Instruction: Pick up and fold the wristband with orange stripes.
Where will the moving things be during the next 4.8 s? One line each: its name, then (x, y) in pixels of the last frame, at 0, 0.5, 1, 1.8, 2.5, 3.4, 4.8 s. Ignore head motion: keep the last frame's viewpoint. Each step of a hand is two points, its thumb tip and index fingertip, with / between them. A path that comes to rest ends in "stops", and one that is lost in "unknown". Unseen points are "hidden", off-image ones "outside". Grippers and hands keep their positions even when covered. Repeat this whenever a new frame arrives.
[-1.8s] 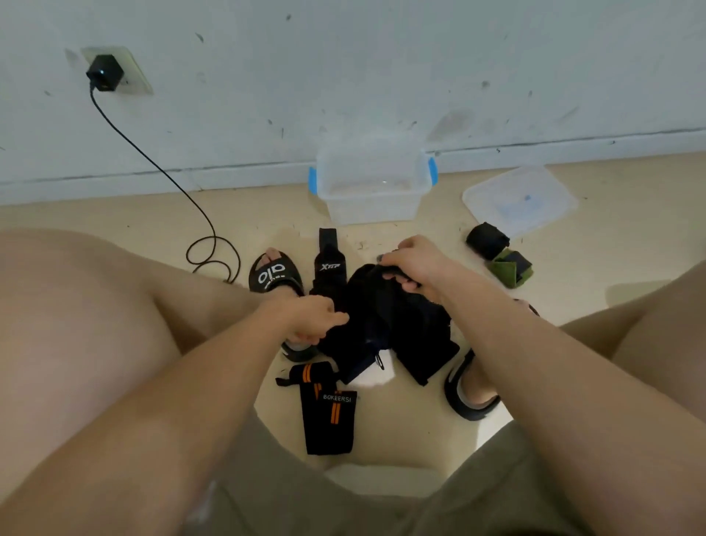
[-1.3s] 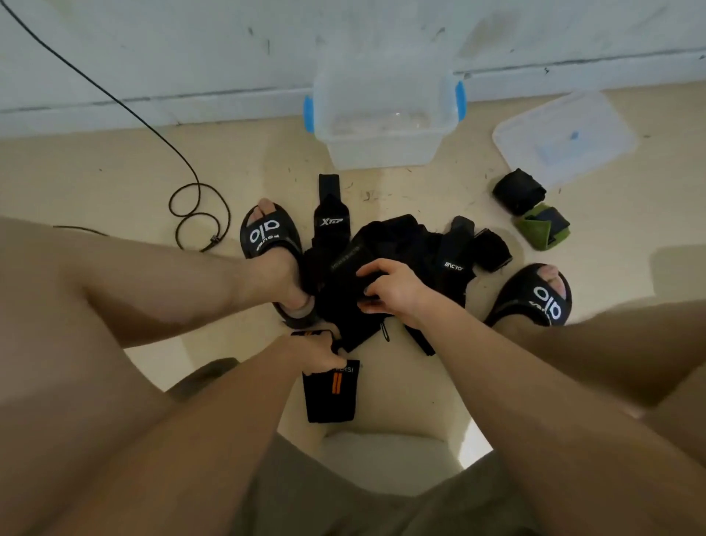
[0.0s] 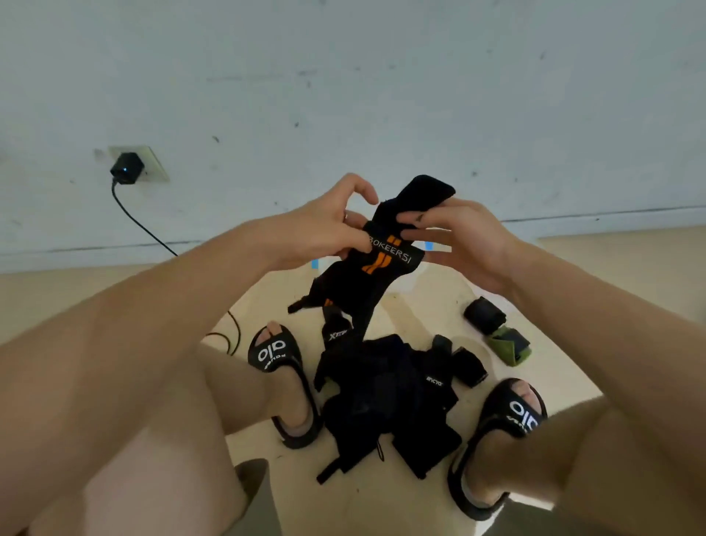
black wristband with orange stripes: (373, 263) (377, 202) (421, 176) (408, 174) (409, 166) (402, 175) (385, 147)
left hand: (361, 249)/(373, 211) (378, 165)/(378, 151) (412, 179)/(411, 178) (402, 157)/(413, 164) (396, 162)/(409, 161) (380, 188)/(393, 163) (369, 136)/(385, 105)
right hand: (417, 226)/(402, 215) (397, 180)/(389, 172) (427, 155)/(427, 150) (432, 134)/(434, 145) (440, 119)/(427, 142) (450, 147)/(451, 141) (424, 140)/(430, 145)

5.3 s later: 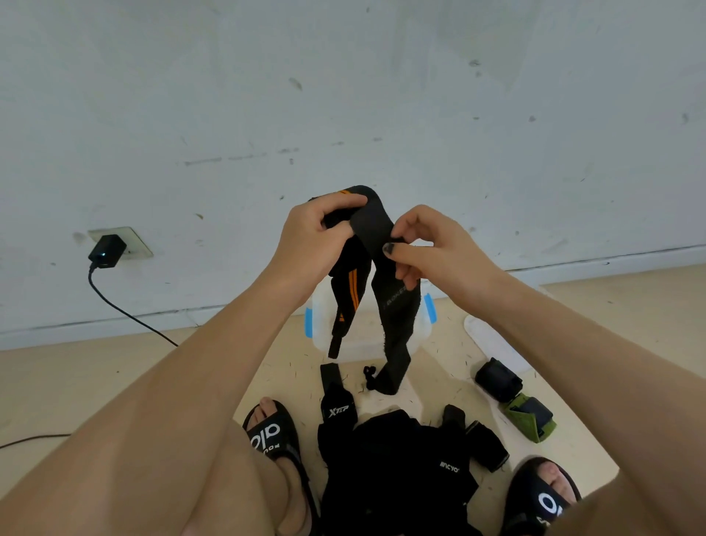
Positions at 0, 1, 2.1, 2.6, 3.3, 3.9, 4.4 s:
black wristband with orange stripes: (371, 263) (371, 261) (377, 265) (375, 266) (381, 259) (385, 272) (387, 279)
left hand: (354, 222)/(369, 195) (339, 217)/(368, 205) (364, 212)/(378, 193) (359, 213)/(376, 198) (354, 200)/(359, 183) (357, 194)/(367, 185) (364, 198)/(358, 176)
right hand: (390, 247)/(396, 240) (387, 239)/(389, 252) (392, 227)/(384, 241) (387, 229)/(381, 244) (380, 223)/(375, 236) (391, 203)/(380, 231) (400, 199)/(385, 220)

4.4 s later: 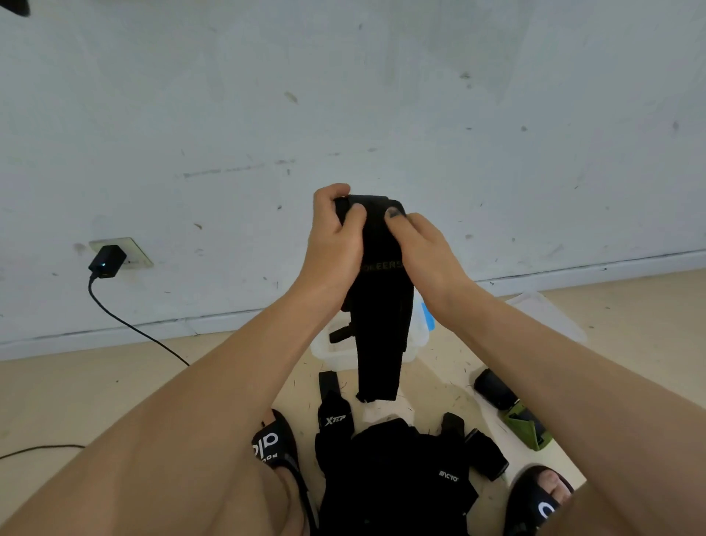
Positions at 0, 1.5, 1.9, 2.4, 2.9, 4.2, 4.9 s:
black wristband with orange stripes: (381, 287) (403, 294) (394, 298) (394, 299) (387, 310) (402, 301) (403, 302)
left hand: (357, 208)/(351, 187) (396, 230)/(392, 195) (391, 241)/(371, 209) (387, 270)/(382, 237) (381, 235)/(377, 240) (369, 215)/(378, 221) (374, 232)/(383, 238)
right hand: (392, 209)/(378, 230) (421, 229)/(411, 237) (408, 247)/(418, 222) (406, 265)/(400, 230) (406, 230)/(400, 230) (417, 206)/(398, 212) (397, 215)/(390, 224)

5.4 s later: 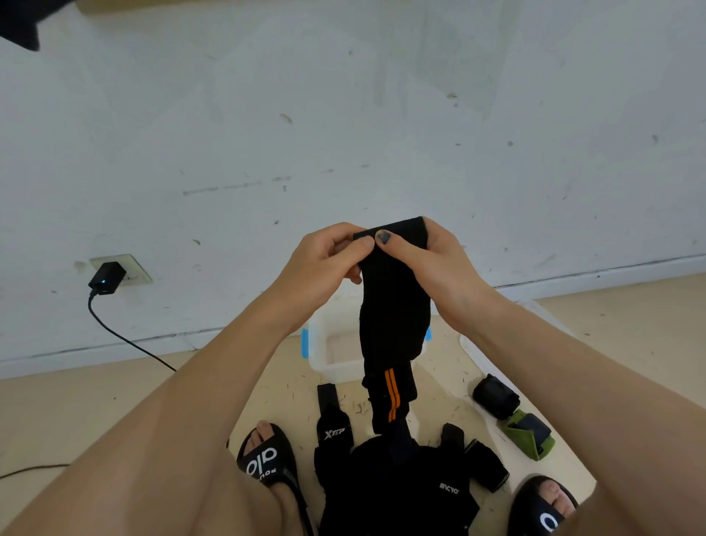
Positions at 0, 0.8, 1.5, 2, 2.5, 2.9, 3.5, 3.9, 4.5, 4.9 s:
black wristband with orange stripes: (394, 309) (375, 311) (387, 317) (390, 315) (378, 313) (393, 313) (396, 306) (381, 314) (383, 305) (376, 305)
left hand: (365, 240)/(378, 247) (369, 237)/(382, 233) (366, 231)/(377, 235) (362, 239)/(376, 231) (365, 246)/(381, 231) (375, 247)/(388, 224) (375, 236)/(389, 230) (374, 237)/(384, 229) stops
right hand: (381, 233)/(384, 238) (386, 222)/(378, 233) (386, 246)/(390, 238) (389, 239)/(384, 236) (393, 235)/(384, 240) (398, 233)/(388, 233) (394, 240)/(387, 230) (398, 226)/(386, 243) (392, 226)/(389, 233) (388, 230)/(383, 228)

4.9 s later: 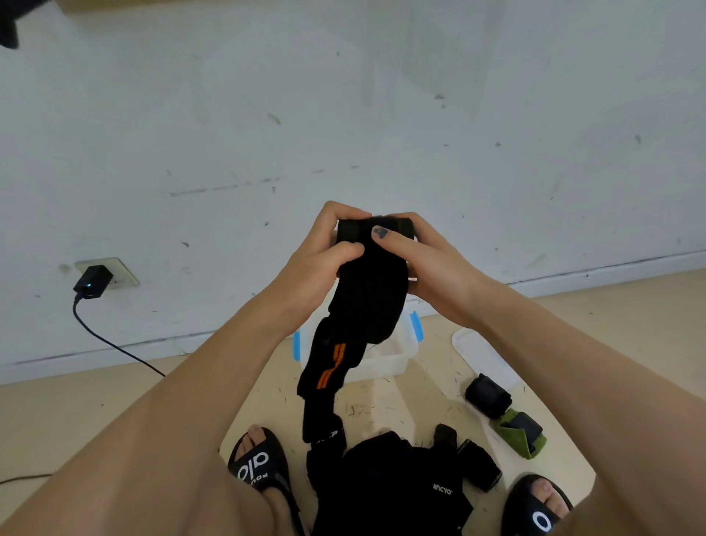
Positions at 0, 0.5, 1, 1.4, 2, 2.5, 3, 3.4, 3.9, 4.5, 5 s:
black wristband with orange stripes: (364, 304) (367, 306) (362, 304) (364, 304) (369, 306) (375, 297) (373, 292) (372, 302) (377, 300) (375, 294) (373, 292)
left hand: (358, 245)/(371, 224) (355, 237)/(367, 219) (357, 238)/(365, 222) (354, 232)/(362, 225) (357, 226)/(361, 225) (362, 223)/(366, 224) (362, 248)/(364, 227) (360, 236)/(360, 230) (361, 245)/(368, 232) (367, 242)/(370, 223) (363, 247)/(367, 213)

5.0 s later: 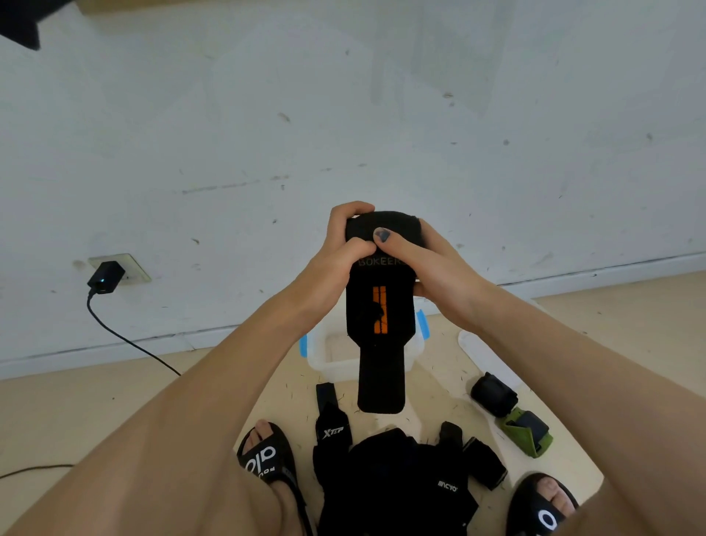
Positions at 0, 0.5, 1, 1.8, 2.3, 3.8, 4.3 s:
black wristband with orange stripes: (382, 287) (382, 257) (392, 246) (392, 254) (382, 264) (368, 227) (437, 311)
left hand: (373, 243)/(377, 210) (356, 226)/(368, 231) (343, 235)/(370, 223) (371, 271)/(366, 239) (365, 222)/(374, 235) (377, 238)/(352, 214) (443, 285)/(433, 294)
right hand: (377, 231)/(377, 225) (374, 246)/(381, 226) (408, 201)/(388, 218) (400, 202)/(387, 214) (378, 242)/(383, 226) (399, 253)/(388, 240) (434, 292)/(431, 271)

